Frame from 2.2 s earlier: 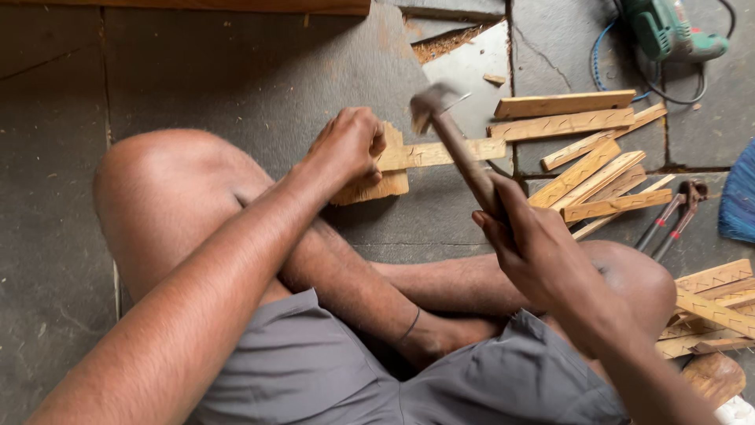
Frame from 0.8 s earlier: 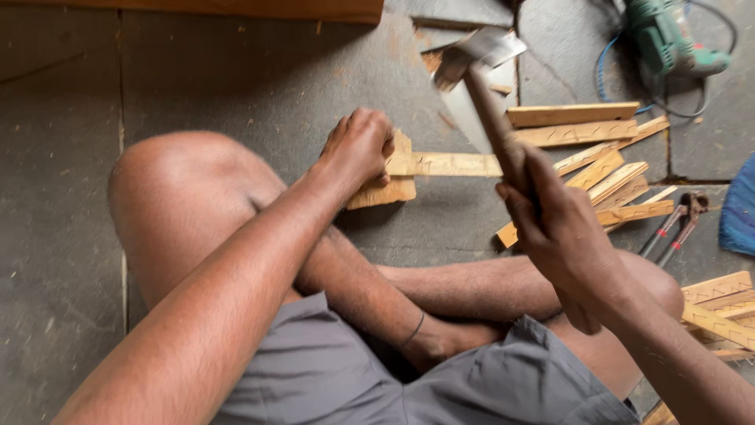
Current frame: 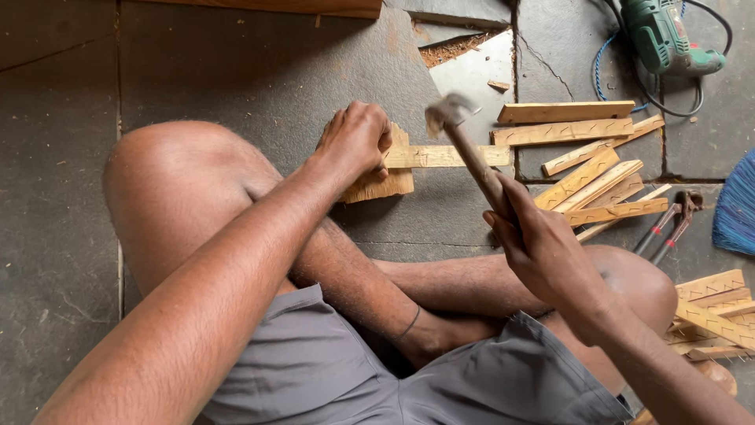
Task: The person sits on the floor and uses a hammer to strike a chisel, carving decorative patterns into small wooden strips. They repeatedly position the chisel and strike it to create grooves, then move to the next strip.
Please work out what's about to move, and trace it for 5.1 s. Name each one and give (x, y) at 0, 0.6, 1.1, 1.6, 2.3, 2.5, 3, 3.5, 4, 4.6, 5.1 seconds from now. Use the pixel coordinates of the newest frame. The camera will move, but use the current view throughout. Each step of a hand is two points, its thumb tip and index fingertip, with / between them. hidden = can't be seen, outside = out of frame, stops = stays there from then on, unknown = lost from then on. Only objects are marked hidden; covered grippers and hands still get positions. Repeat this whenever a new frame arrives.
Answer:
claw hammer with wooden handle: (491, 189) (480, 201) (484, 197) (477, 204) (507, 215) (516, 214) (474, 218) (472, 219) (467, 214) (448, 222) (446, 221)
left hand: (386, 158)/(375, 149) (385, 150)/(384, 142) (385, 158)/(376, 144) (388, 169)/(378, 147) (413, 176)/(412, 149) (391, 180)/(389, 156) (384, 172)/(375, 158) (387, 175)/(377, 154) (389, 169)/(377, 150) (391, 163)/(380, 149) (387, 161)/(381, 148)
right hand: (494, 220)/(496, 179) (485, 219)/(487, 208) (486, 219)/(490, 191) (475, 227)/(485, 182) (494, 217)/(506, 186) (505, 217)/(517, 188) (464, 245)/(484, 203) (462, 234)/(482, 186) (459, 235)/(480, 188) (446, 239)/(469, 195) (438, 238)/(464, 192)

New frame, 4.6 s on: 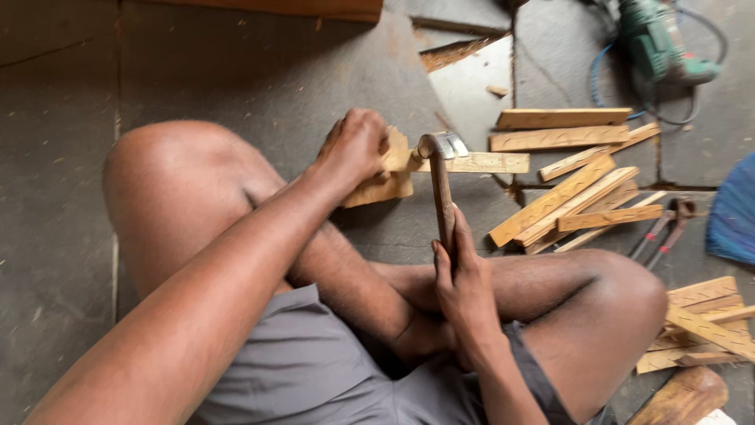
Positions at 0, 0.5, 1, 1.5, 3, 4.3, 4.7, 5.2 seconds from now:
claw hammer with wooden handle: (446, 227) (444, 226) (483, 232) (479, 230) (451, 249) (442, 246) (445, 243) (443, 278)
pale wooden strip with grooves: (453, 162) (453, 159) (453, 174) (451, 171) (463, 167) (465, 168) (462, 169) (402, 169)
left hand: (389, 166)/(378, 152) (385, 165)/(379, 152) (406, 183)/(400, 160) (397, 185)/(387, 167) (396, 184)/(387, 172) (395, 186)/(387, 174) (393, 185)/(387, 170) (372, 171)/(366, 149)
right hand: (443, 243)/(467, 200) (435, 243)/(462, 197) (465, 242)/(496, 206) (462, 252)/(490, 209) (439, 260)/(464, 216) (430, 254)/(456, 212) (432, 258)/(459, 218) (436, 282)/(446, 259)

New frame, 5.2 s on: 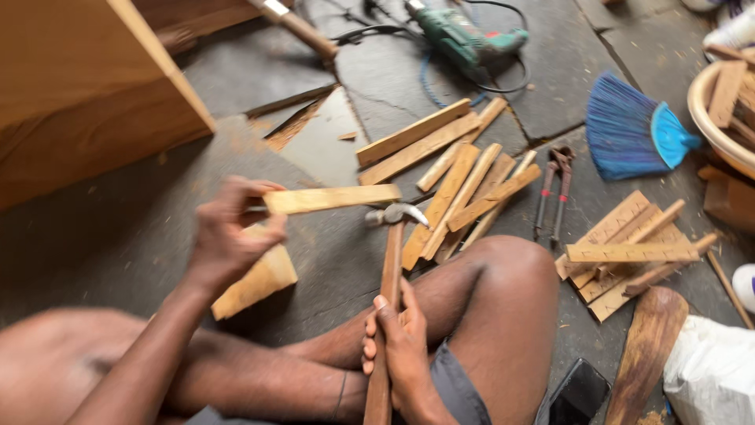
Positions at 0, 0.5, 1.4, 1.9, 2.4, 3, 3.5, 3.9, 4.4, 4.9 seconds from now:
claw hammer with wooden handle: (388, 295) (331, 284) (405, 278) (420, 291) (410, 290) (377, 273) (362, 269) (360, 274) (361, 278) (377, 271)
pale wooden strip with grooves: (330, 198) (529, 165) (648, 241) stops
wooden strip with grooves and dark knot: (413, 132) (413, 132) (492, 114) (320, 195) (292, 210) (278, 210) (282, 204) (281, 204) (278, 205) (286, 203)
left hand: (282, 213)/(270, 194) (522, 193)/(501, 186) (420, 116)/(430, 115) (259, 209)/(268, 171) (250, 244)/(237, 197) (220, 237)/(231, 231) (223, 226)/(234, 218) (226, 226)/(236, 219) (243, 215)/(250, 213) (238, 219)/(242, 215)
right hand: (379, 301)/(390, 275) (320, 307)/(327, 286) (405, 272)/(400, 261) (415, 284)/(416, 263) (394, 290)/(415, 252) (367, 298)/(386, 245) (355, 287)/(369, 234) (354, 287)/(364, 232) (353, 284)/(362, 227) (367, 279)/(380, 223)

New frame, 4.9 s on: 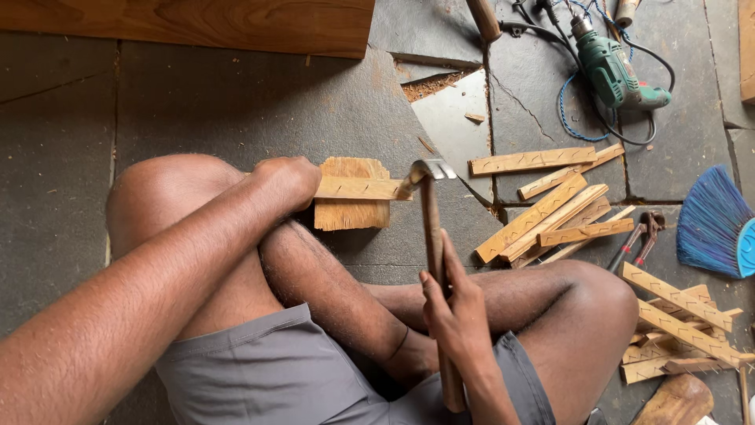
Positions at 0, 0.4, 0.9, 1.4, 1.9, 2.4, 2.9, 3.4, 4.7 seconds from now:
claw hammer with wooden handle: (436, 269) (430, 269) (422, 269) (435, 274) (457, 270) (426, 266) (424, 262) (430, 257) (454, 272)
wooden strip with grooves and dark knot: (352, 188) (352, 190) (346, 190) (356, 193) (374, 192) (374, 190) (376, 190) (375, 186) (400, 200)
left hand: (302, 192)/(303, 190) (298, 201)/(302, 196) (297, 204)/(301, 197) (301, 201)/(301, 184) (315, 196)/(321, 179) (316, 193)/(321, 175) (316, 193)/(321, 173) (317, 185)/(322, 173) (337, 200)/(336, 190)
right hand: (425, 274)/(447, 225) (423, 280)/(445, 230) (411, 281)/(434, 230) (421, 287)/(448, 239) (438, 288)/(472, 242) (414, 281)/(438, 231) (413, 276)/(439, 228) (420, 271)/(447, 225) (434, 291)/(471, 249)

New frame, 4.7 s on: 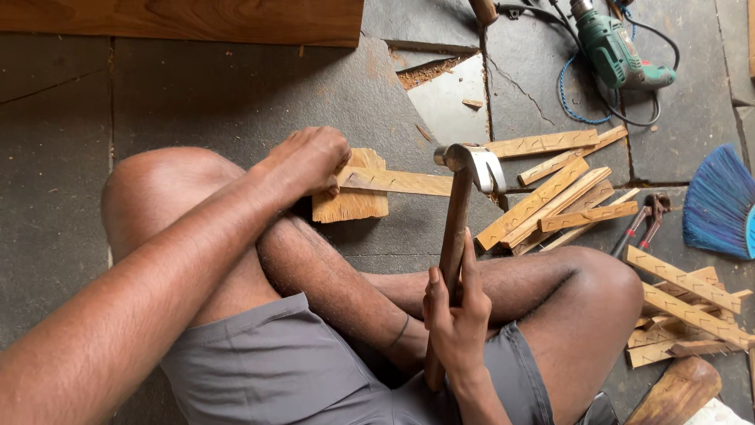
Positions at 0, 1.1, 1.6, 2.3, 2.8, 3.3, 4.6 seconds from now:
claw hammer with wooden handle: (452, 253) (433, 247) (436, 246) (415, 248) (429, 246) (455, 246) (412, 243)
wooden strip with grooves and dark knot: (398, 182) (395, 175) (393, 174) (392, 172) (408, 170) (419, 174) (410, 170)
left hand: (334, 183)/(332, 173) (332, 173)/(334, 168) (329, 168)/(334, 166) (334, 171)/(335, 164) (352, 177)/(346, 166) (350, 185)/(348, 171) (352, 173)/(353, 162)
right hand: (432, 273)/(469, 229) (418, 268)/(445, 223) (419, 266)/(448, 222) (408, 256)/(433, 211) (415, 260)/(445, 213) (434, 275)/(470, 230) (406, 262)/(428, 210)

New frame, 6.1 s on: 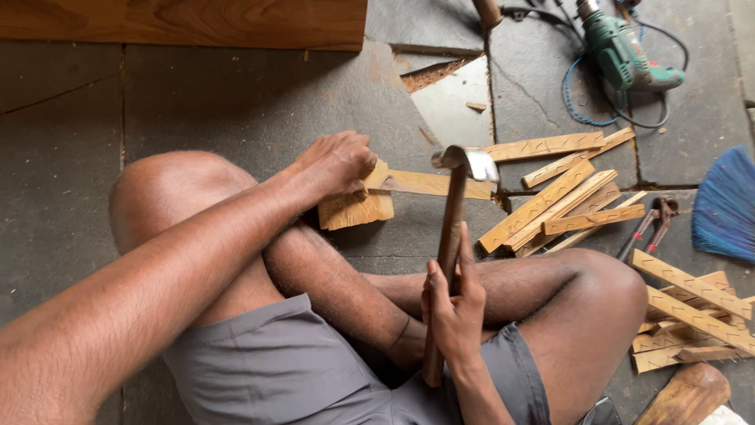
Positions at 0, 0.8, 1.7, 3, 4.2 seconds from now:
claw hammer with wooden handle: (448, 250) (446, 255) (433, 253) (426, 244) (448, 253)
wooden strip with grooves and dark knot: (427, 184) (434, 183) (432, 179) (431, 175) (418, 166)
left hand: (365, 193)/(358, 177) (377, 204)/(363, 186) (376, 195)/(368, 182) (375, 189)/(364, 177) (384, 190)/(394, 170)
right hand: (430, 266)/(466, 222) (426, 282)/(461, 238) (420, 272)/(451, 227) (412, 266)/(441, 220) (430, 258)/(467, 223)

